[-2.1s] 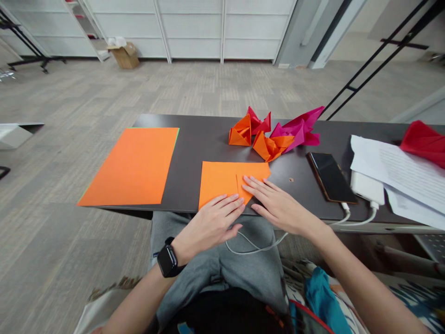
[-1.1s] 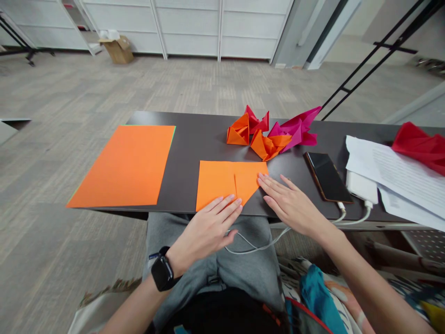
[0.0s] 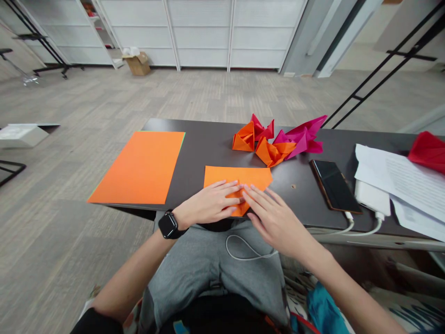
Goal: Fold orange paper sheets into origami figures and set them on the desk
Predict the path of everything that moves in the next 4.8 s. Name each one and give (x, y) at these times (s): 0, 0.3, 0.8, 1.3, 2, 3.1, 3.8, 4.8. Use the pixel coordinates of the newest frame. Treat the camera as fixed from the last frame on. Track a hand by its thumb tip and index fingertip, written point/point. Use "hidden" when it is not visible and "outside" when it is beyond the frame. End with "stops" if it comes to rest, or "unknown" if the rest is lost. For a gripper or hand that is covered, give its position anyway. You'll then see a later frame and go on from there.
left hand: (234, 210)/(243, 202) (230, 204)/(236, 194) (221, 221)/(231, 202) (230, 198)/(233, 183) (233, 222)/(242, 213) (240, 210)/(247, 184) (212, 212)/(228, 218) (224, 215)/(226, 217)
right hand: (251, 213)/(241, 193) (248, 216)/(237, 199) (248, 206)/(238, 203) (248, 207)/(240, 202) (249, 211)/(238, 198) (248, 214)/(240, 207) stops

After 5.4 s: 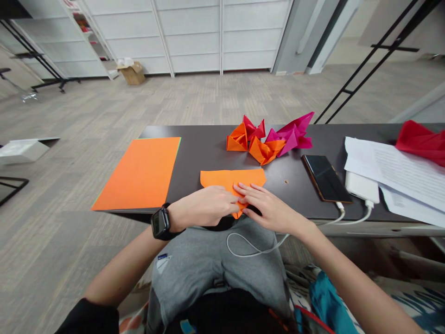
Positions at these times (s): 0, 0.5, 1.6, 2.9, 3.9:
left hand: (229, 210)/(234, 215) (236, 196)/(237, 179) (230, 206)/(232, 191) (236, 209)/(231, 188) (227, 223)/(237, 210)
right hand: (244, 211)/(236, 205) (243, 211)/(238, 208) (245, 210)/(233, 196) stops

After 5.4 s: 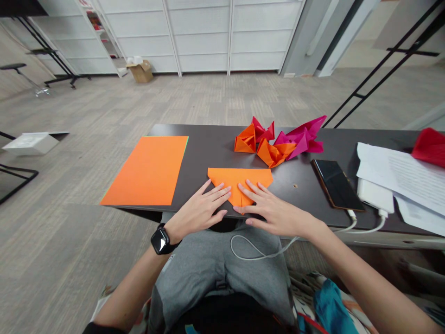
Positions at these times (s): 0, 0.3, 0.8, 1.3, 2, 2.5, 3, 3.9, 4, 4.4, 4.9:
left hand: (225, 212)/(233, 195) (217, 202)/(225, 188) (222, 199)/(228, 190) (236, 203)/(234, 200) (232, 190)/(229, 167) (232, 190)/(228, 175) (229, 193)/(228, 186) (227, 195)/(231, 188) stops
right hand: (247, 223)/(234, 211) (248, 223)/(235, 211) (247, 220)/(233, 209) (250, 188)/(251, 165) (248, 189)/(249, 171) (251, 179)/(251, 175) (256, 190)/(242, 183) (253, 197)/(242, 190) stops

